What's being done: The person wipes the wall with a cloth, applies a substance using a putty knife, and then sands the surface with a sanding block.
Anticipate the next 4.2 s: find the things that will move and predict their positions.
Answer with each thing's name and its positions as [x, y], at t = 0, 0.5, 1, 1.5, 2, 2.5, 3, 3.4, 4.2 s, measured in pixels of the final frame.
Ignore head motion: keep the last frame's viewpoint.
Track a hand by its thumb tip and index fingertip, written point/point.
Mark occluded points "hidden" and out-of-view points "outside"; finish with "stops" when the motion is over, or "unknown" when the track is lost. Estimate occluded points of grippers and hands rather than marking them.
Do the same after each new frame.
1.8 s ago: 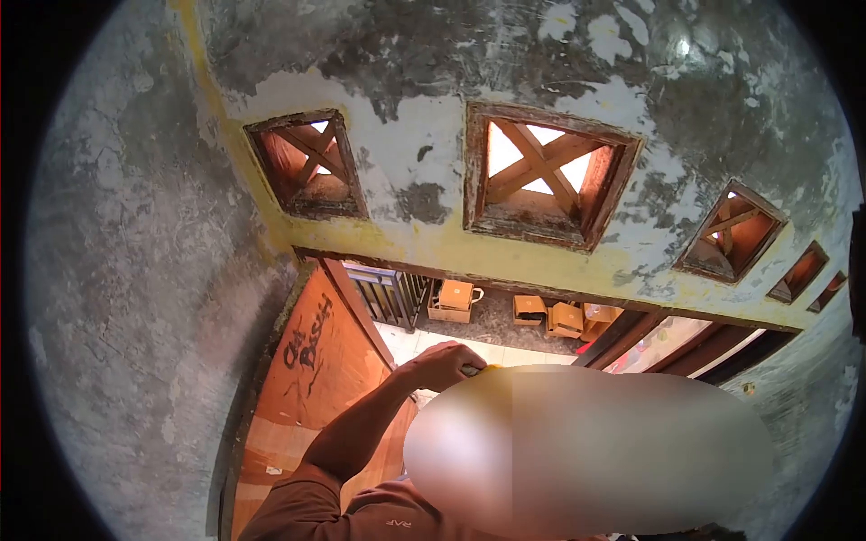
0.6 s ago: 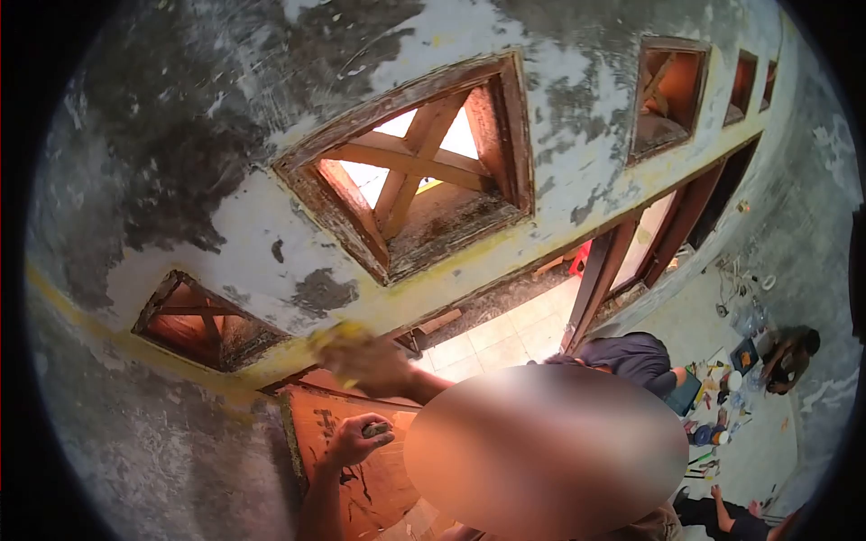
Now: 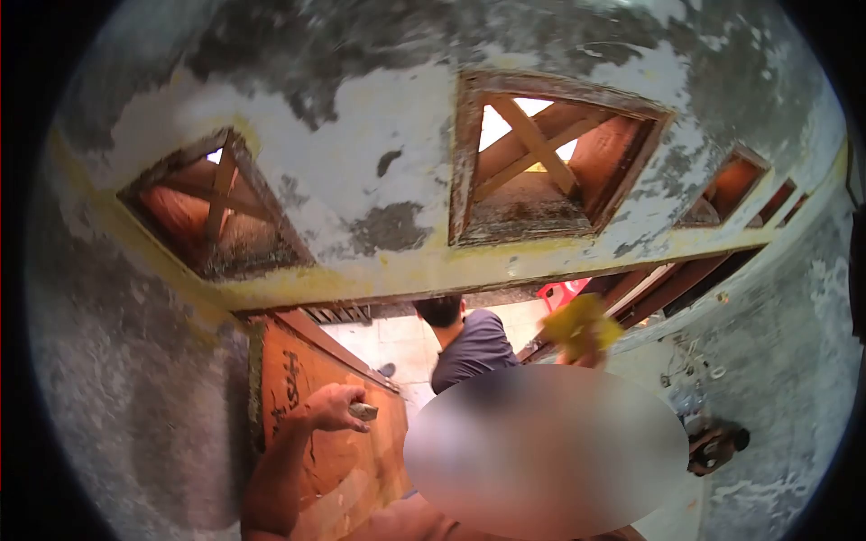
yellow cloth: [579, 325] [412, 283] [494, 279] [404, 236] [394, 127] [605, 256] [532, 265] [513, 285] [515, 435]
grey sanding block: [363, 411] [363, 405] [361, 401] [359, 404] [363, 406] [364, 407] [360, 406] [366, 406] [486, 387]
left hand: [369, 430]/[360, 408] [368, 420]/[359, 403] [367, 417]/[362, 400] [362, 420]/[357, 406] [367, 424]/[361, 408] [368, 425]/[365, 406] [368, 423]/[361, 408] [372, 424]/[366, 409] [479, 394]/[489, 364]
right hand: [593, 325]/[590, 311] [391, 297]/[426, 270] [455, 289]/[495, 267] [367, 274]/[384, 230] [354, 199]/[367, 124] [569, 250]/[597, 246] [496, 265]/[539, 254] [485, 286]/[513, 274] [508, 394]/[497, 390]

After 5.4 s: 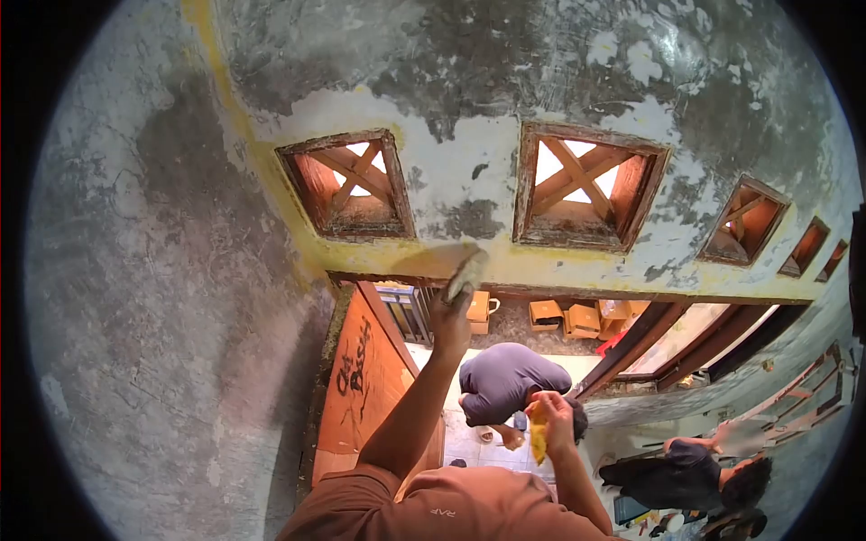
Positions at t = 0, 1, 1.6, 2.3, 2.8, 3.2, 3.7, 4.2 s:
yellow cloth: [539, 437] [529, 372] [538, 391] [508, 380] [443, 341] hidden hidden hidden
grey sanding block: [467, 275] [556, 333] [559, 348] [551, 342] [545, 260] [521, 259] [552, 260] [559, 258]
left hand: [471, 293]/[473, 278] [529, 373]/[530, 345] [547, 353]/[552, 351] [533, 349]/[526, 359] [460, 356]/[457, 347] [454, 360]/[456, 350] [453, 365]/[457, 354] [453, 366]/[457, 357]
right hand: [542, 393]/[534, 395] [563, 354]/[545, 345] [565, 369]/[549, 352] [554, 343]/[550, 333] [523, 253]/[584, 260] [486, 253]/[555, 258] [507, 245]/[577, 262] [503, 247]/[571, 258]

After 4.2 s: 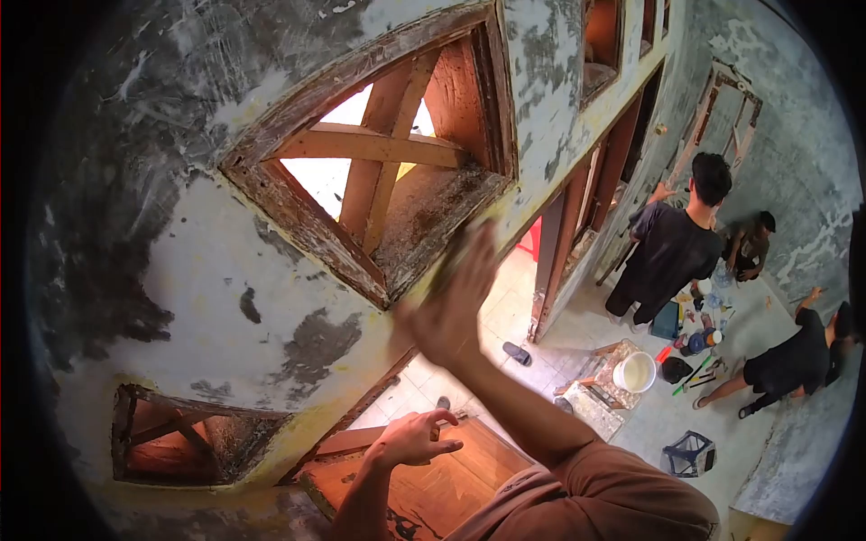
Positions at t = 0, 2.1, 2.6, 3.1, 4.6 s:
grey sanding block: [449, 264] [387, 336] [422, 285] hidden [384, 337]
left hand: [462, 447]/[451, 428] [452, 446]/[452, 428] [461, 452]/[455, 424] [459, 444]/[457, 419] [431, 421]/[441, 406]
right hand: [378, 320]/[461, 249] [337, 388]/[407, 302] [351, 350]/[435, 270] unknown

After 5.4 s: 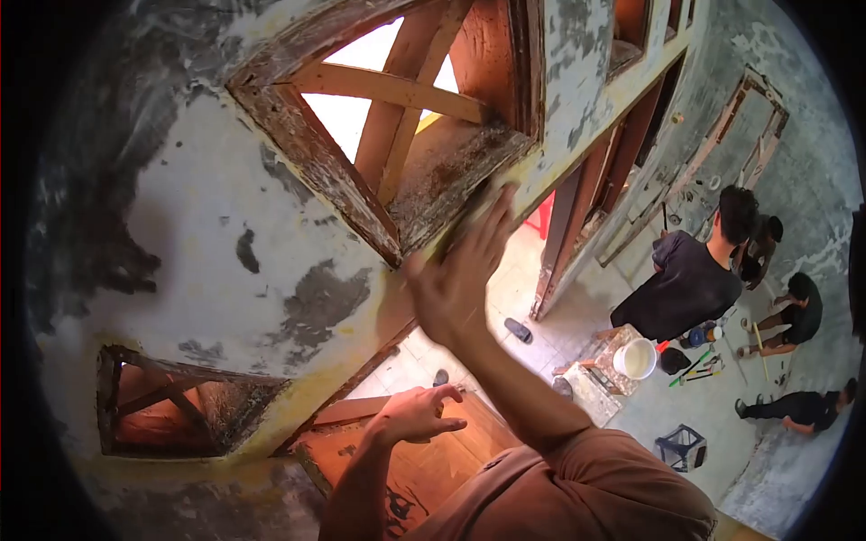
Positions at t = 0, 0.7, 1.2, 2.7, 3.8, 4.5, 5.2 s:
grey sanding block: [467, 223] [437, 255] [487, 202] [456, 234] [517, 182] [481, 218] [472, 237]
right hand: [401, 259]/[494, 198] [365, 308]/[468, 227] [423, 218]/[520, 169] [394, 291]/[489, 206] [450, 207]/[546, 158] [407, 266]/[510, 192] [401, 293]/[498, 213]

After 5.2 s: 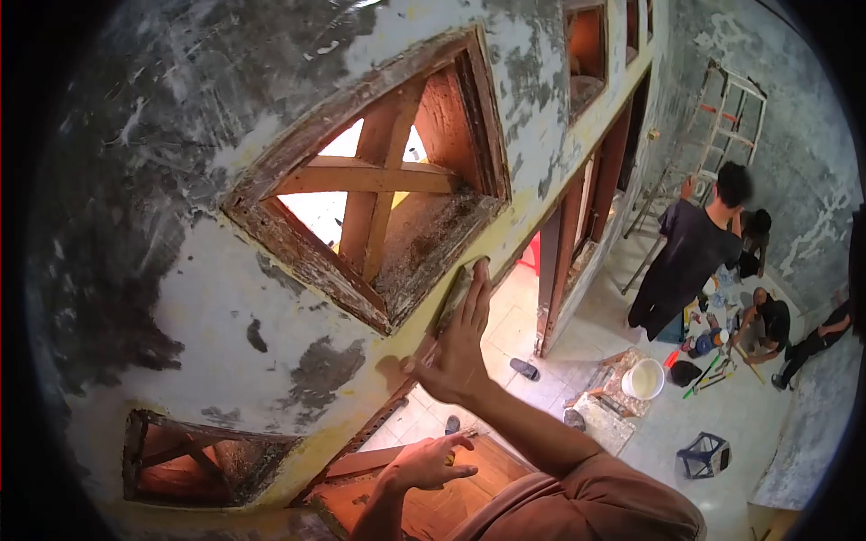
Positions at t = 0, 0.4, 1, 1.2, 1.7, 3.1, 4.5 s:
grey sanding block: [453, 299] [419, 326] [492, 237] [413, 330] [509, 235] [413, 331] [459, 313]
right hand: [394, 355]/[475, 273] [375, 374]/[434, 296] [460, 257]/[502, 227] [370, 379]/[424, 302] [477, 258]/[521, 225] [365, 381]/[432, 300] [400, 349]/[486, 291]

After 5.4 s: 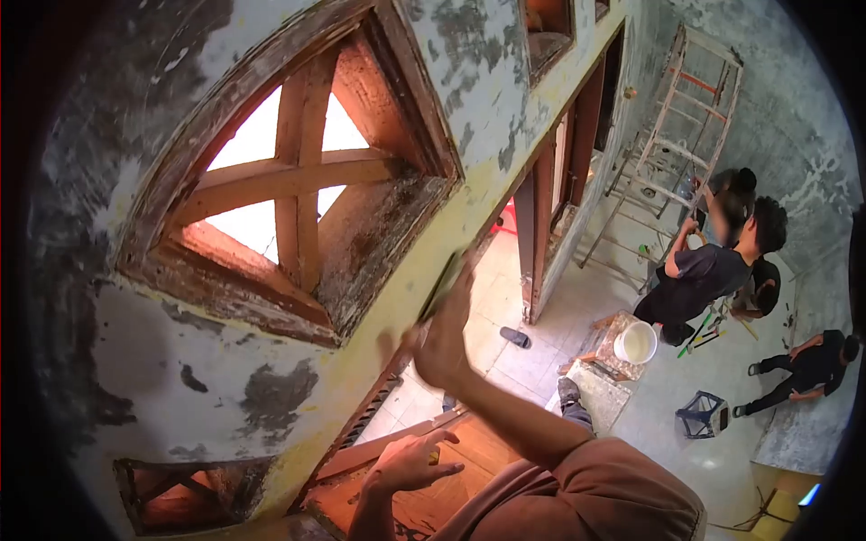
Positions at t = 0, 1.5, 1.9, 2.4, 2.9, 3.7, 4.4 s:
yellow cloth: [433, 457] hidden hidden hidden [420, 474] [410, 471] [401, 469]
grey sanding block: [444, 284] [440, 254] [440, 262] [476, 188] [448, 222] [422, 251] [403, 370]
left hand: [461, 468]/[449, 443] [461, 469]/[446, 443] [460, 469]/[446, 444] [452, 469]/[439, 442] [453, 467]/[440, 440] [456, 472]/[444, 445] [432, 454]/[420, 434]
right hand: [395, 323]/[467, 257] [377, 303]/[462, 223] [385, 297]/[464, 227] [451, 178]/[480, 163] [387, 247]/[447, 187] [388, 281]/[451, 201] [411, 394]/[389, 364]

